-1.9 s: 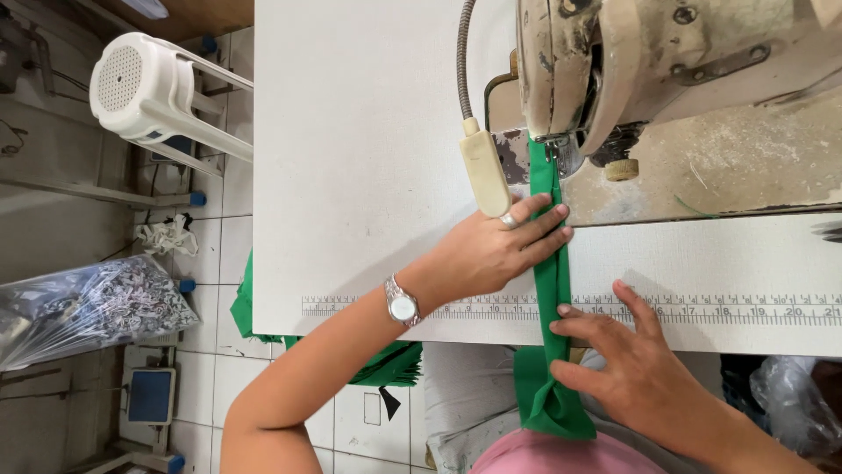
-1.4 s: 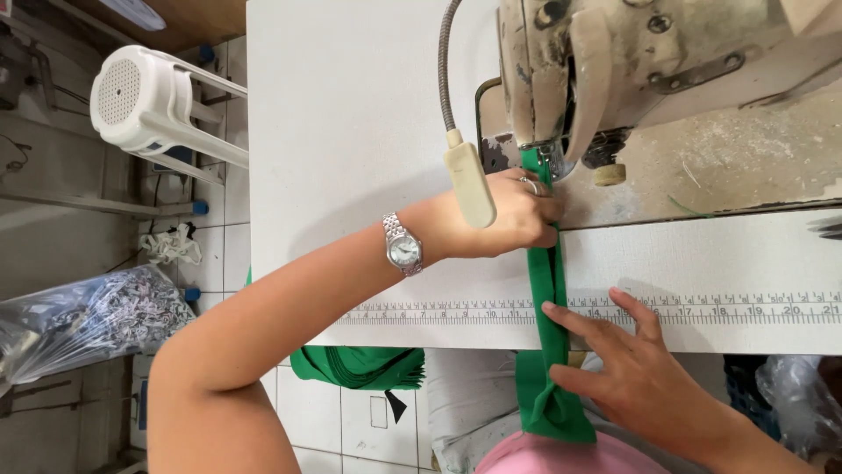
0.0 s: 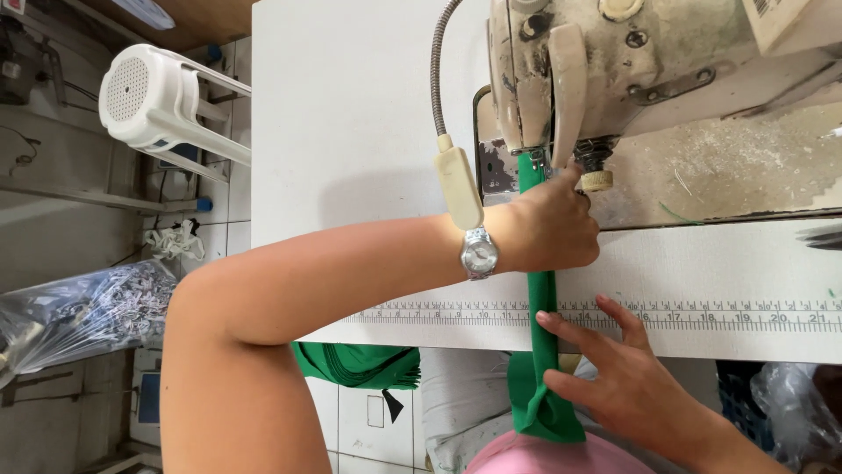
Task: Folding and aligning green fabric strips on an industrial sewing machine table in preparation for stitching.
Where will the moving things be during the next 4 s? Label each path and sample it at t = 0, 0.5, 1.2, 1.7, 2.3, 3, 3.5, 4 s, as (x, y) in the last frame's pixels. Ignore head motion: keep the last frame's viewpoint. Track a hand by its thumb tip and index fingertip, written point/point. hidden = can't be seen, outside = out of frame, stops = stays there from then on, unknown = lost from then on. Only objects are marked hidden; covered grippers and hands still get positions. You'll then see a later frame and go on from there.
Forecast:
long green fabric strip: (542, 290) (543, 282) (544, 290) (548, 294) (517, 263) (525, 219) (530, 213) (530, 213)
left hand: (557, 247)/(565, 238) (553, 237)/(558, 242) (537, 249)/(540, 262) (527, 287)/(554, 263) (516, 252)/(528, 242) (530, 245)/(534, 242) (541, 253)/(548, 254) (554, 259)/(546, 261)
right hand: (577, 366)/(559, 384) (569, 369)/(565, 384) (559, 374)/(559, 379) (558, 381)/(554, 382) (564, 258)/(547, 222) (556, 192)/(528, 191) (556, 201)/(539, 190) (553, 167)/(545, 195)

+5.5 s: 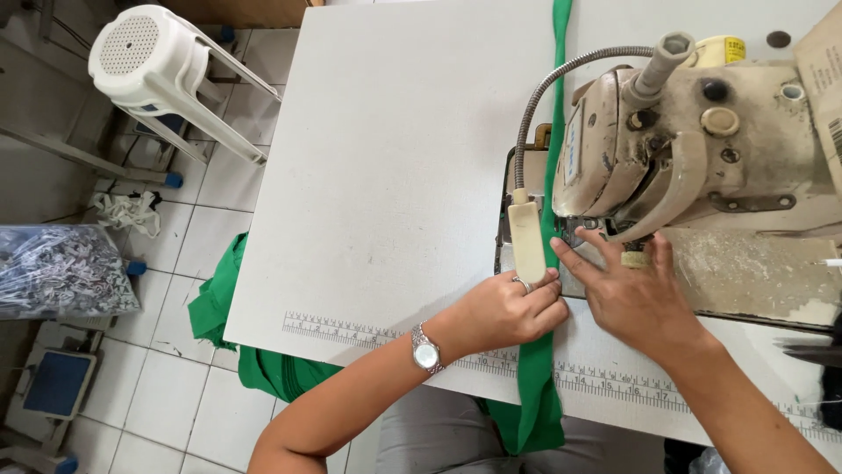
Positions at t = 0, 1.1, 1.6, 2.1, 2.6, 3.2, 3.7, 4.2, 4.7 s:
long green fabric strip: (549, 250) (549, 242) (551, 228) (552, 258) (543, 295) (531, 311) (520, 306) (518, 314) (513, 313)
left hand: (558, 296)/(546, 307) (552, 285)/(551, 294) (559, 261)/(566, 264) (556, 369)/(531, 301) (492, 405)/(501, 385) (445, 442)/(449, 431) (439, 426)/(441, 409) (441, 434)/(442, 424) (436, 433)/(438, 424)
right hand: (590, 277)/(558, 243) (589, 272)/(559, 253) (606, 263)/(572, 236) (605, 278)/(596, 249) (565, 455)/(527, 423) (496, 436)/(482, 434) (466, 445)/(451, 439) (464, 451)/(462, 440) (458, 441)/(449, 448)

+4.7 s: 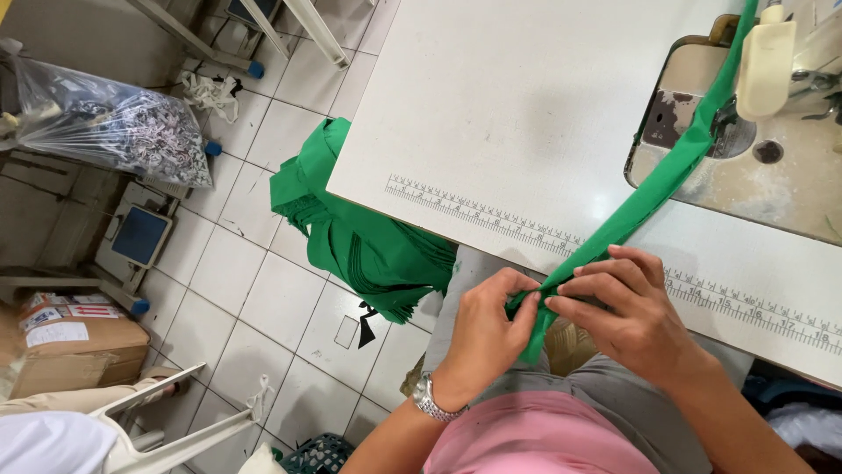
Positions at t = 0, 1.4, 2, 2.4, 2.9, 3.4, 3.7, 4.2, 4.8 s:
long green fabric strip: (662, 184) (687, 175) (685, 188) (708, 179) (707, 175) (701, 163) (699, 169) (702, 170) (712, 171)
left hand: (534, 296)/(537, 290) (573, 301)/(580, 293) (602, 331)/(614, 322) (599, 322)/(611, 317) (596, 319)/(607, 314) (580, 309)/(588, 300) (579, 307)/(586, 297) (582, 309)/(591, 300) (599, 318)/(605, 308)
right hand: (565, 300)/(552, 305) (646, 244)/(643, 234) (710, 183)/(694, 170) (647, 294)/(629, 276) (687, 220)/(671, 217) (660, 203)/(648, 203) (670, 211)/(652, 208) (664, 237)/(653, 230) (681, 227)/(664, 215)

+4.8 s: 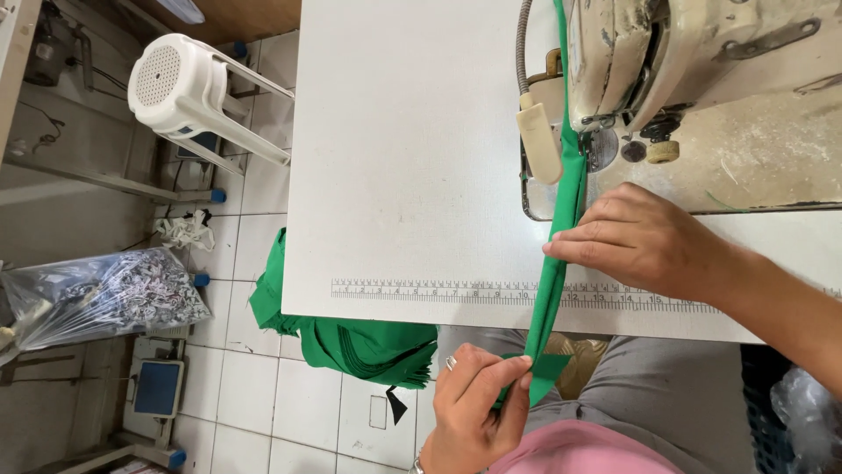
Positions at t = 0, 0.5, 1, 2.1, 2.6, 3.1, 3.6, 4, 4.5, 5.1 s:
long green fabric strip: (568, 204) (567, 204) (576, 204) (568, 204) (564, 206) (564, 204) (561, 206) (585, 206) (590, 196) (587, 235)
left hand: (526, 372)/(527, 360) (525, 373)/(528, 362) (548, 379)/(549, 370) (517, 363)/(519, 355) (512, 360)/(513, 349) (503, 356)/(506, 349) (513, 362)/(513, 352) (592, 389)/(590, 379) (555, 196)/(589, 199) (589, 199)/(575, 211)
right hand: (572, 255)/(552, 251) (576, 263)/(567, 259) (580, 260)/(562, 258) (568, 267)/(567, 275) (566, 269)/(555, 267) (559, 264)/(548, 266) (559, 258)/(554, 260) (602, 293)/(587, 287) (614, 283)/(604, 282) (604, 288)/(596, 289)

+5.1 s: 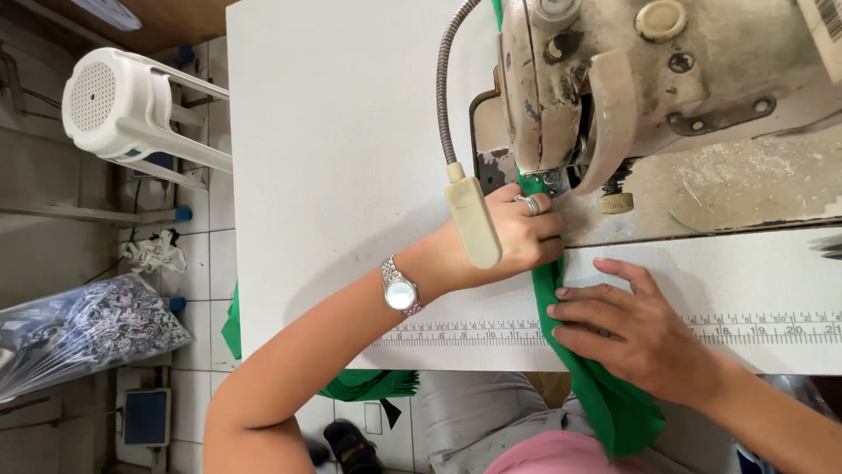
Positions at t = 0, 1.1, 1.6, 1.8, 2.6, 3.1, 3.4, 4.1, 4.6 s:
long green fabric strip: (546, 274) (542, 266) (541, 264) (542, 265) (542, 272) (541, 247) (539, 243) (528, 206) (534, 222)
left hand: (546, 232)/(532, 245) (533, 233)/(541, 252) (544, 233)/(538, 250) (546, 234)/(539, 243) (563, 223)/(549, 233) (544, 246)/(542, 207) (545, 246)/(547, 209) (541, 228)/(547, 220) (532, 208)/(542, 194)
right hand: (567, 334)/(558, 335) (570, 327)/(558, 332) (578, 322)/(556, 330) (573, 324)/(556, 331) (549, 332)/(549, 334) (561, 328)/(551, 330) (564, 333)/(549, 331) (557, 330)/(543, 326) (555, 303)/(548, 302)

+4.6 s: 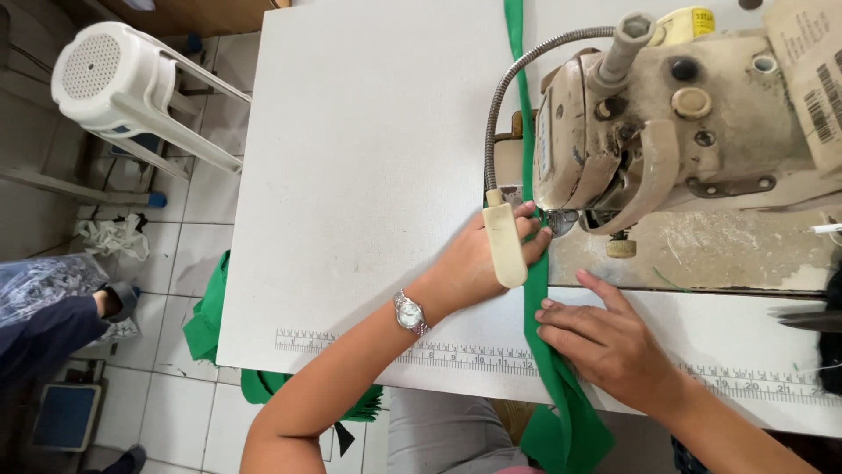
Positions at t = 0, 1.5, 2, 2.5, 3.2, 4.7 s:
long green fabric strip: (537, 257) (536, 257) (534, 248) (524, 279) (519, 313) (493, 310)
left hand: (535, 245)/(547, 232) (540, 245)/(545, 235) (542, 257)/(540, 232) (517, 450)/(513, 364) (478, 442)/(463, 436) (413, 423)/(417, 419)
right hand: (550, 335)/(543, 334) (547, 266)/(537, 265) (550, 251)/(542, 256) (545, 271)/(537, 262) (498, 441)/(496, 439) (447, 423)/(431, 430)

